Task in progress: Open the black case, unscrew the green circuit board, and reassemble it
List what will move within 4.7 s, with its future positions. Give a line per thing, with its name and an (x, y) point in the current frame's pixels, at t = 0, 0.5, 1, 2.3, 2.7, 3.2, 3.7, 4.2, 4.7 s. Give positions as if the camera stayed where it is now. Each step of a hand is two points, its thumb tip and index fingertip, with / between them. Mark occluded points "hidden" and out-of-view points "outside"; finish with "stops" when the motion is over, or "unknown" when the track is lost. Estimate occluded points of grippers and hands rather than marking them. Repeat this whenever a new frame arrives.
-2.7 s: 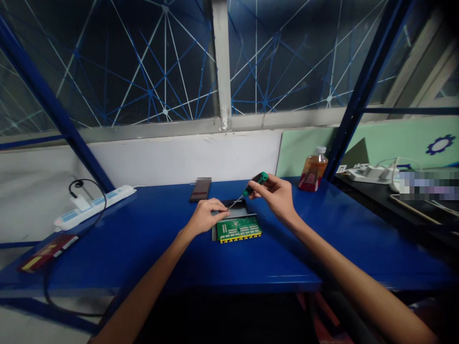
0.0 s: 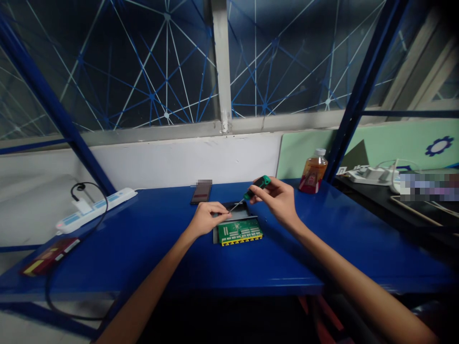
green and black screwdriver: (252, 192) (257, 192) (247, 201) (240, 200) stops
left hand: (232, 215)/(231, 217) (233, 226)/(234, 219) (235, 247)/(240, 226) (235, 242)/(238, 225) (234, 240)/(238, 223) (238, 221)/(236, 219) (244, 225)/(242, 226) stops
right hand: (253, 188)/(255, 189) (256, 187)/(257, 182) (243, 201)/(243, 190) (243, 203)/(236, 182) (240, 204)/(234, 184) (230, 202)/(228, 187) (239, 203)/(232, 182) stops

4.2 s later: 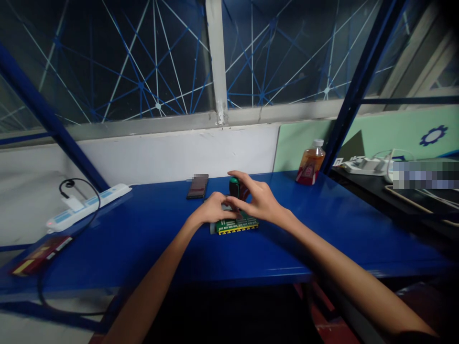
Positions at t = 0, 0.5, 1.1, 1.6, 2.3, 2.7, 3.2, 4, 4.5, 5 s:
green and black screwdriver: (235, 192) (234, 193) (239, 191) (238, 191) (240, 193) (238, 193) (238, 192) (237, 192) (237, 194) (243, 187)
right hand: (233, 199)/(230, 175) (236, 199)/(229, 176) (238, 197)/(233, 172) (236, 198)/(232, 174) (236, 199)/(231, 177) (239, 197)/(230, 176) (238, 198)/(230, 176) (238, 199)/(230, 177) (239, 201)/(228, 178) (245, 194)/(235, 170)

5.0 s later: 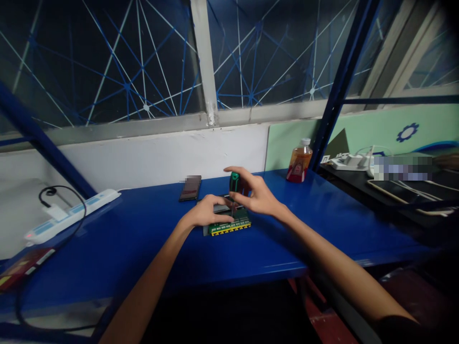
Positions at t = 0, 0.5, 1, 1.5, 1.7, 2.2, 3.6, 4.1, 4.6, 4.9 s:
green and black screwdriver: (234, 187) (258, 177) (253, 180) (256, 174) (256, 175) (251, 175) (251, 175) (252, 175) (251, 176) (249, 178)
left hand: (234, 220)/(237, 212) (231, 223)/(233, 209) (229, 221)/(229, 214) (233, 215)/(232, 210) (237, 213)/(237, 209) (238, 211)/(238, 213) (236, 207)/(236, 214) (242, 224)/(239, 211) (240, 237)/(240, 211) (240, 235)/(239, 212)
right hand: (236, 195)/(225, 172) (259, 179)/(253, 163) (253, 183)/(246, 168) (257, 179)/(251, 161) (256, 175)/(254, 156) (251, 176)/(251, 158) (249, 176)/(251, 157) (253, 177)/(252, 158) (252, 180)/(247, 163) (249, 182)/(245, 164)

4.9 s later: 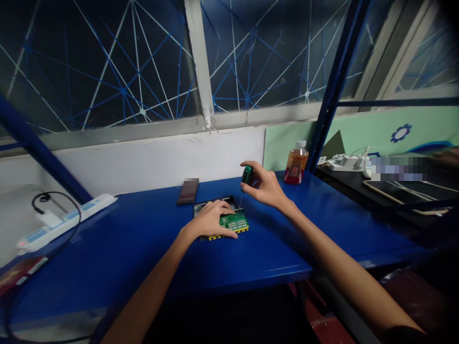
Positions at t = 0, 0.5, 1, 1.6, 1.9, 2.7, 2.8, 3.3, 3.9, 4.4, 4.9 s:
green and black screwdriver: (245, 181) (243, 184) (240, 186) (238, 187) stops
left hand: (238, 239)/(237, 215) (239, 237)/(237, 215) (239, 235)/(238, 216) (236, 213)/(243, 210) (237, 213)/(244, 209) (236, 212)/(245, 208) (235, 212)/(245, 208) (233, 211)/(245, 209) (234, 212)/(246, 210) (236, 214)/(246, 211) (234, 207)/(236, 203)
right hand: (246, 185)/(241, 167) (243, 188)/(238, 171) (242, 191)/(235, 173) (235, 194)/(231, 171) (237, 193)/(231, 170) (236, 192)/(230, 171) (236, 191)/(230, 171) (234, 192)/(229, 172) (235, 191)/(231, 172) (237, 188)/(230, 171) (234, 191)/(228, 174)

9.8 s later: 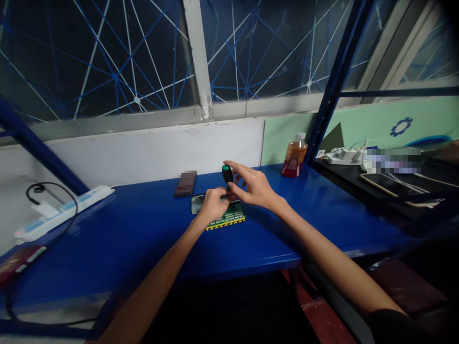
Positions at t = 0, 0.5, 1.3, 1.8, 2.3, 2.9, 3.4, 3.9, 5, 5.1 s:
green and black screwdriver: (229, 179) (233, 181) (247, 174) (248, 172) (250, 171) (251, 171) (252, 169) (254, 167) stops
left hand: (232, 197)/(236, 196) (233, 198)/(239, 199) (230, 192)/(233, 194) (232, 197)/(236, 198) (240, 204)/(240, 206) (242, 204)/(240, 203) (238, 200)/(239, 202) (237, 198)/(237, 198) (237, 195)/(241, 197) (237, 196)/(241, 197)
right hand: (234, 184)/(227, 164) (231, 185)/(227, 165) (245, 176)/(242, 164) (245, 174)/(242, 162) (248, 169)/(249, 153) (249, 167)/(251, 152) (249, 167)/(252, 152) (251, 165)/(255, 151) (253, 162)/(260, 147) (254, 162)/(259, 147)

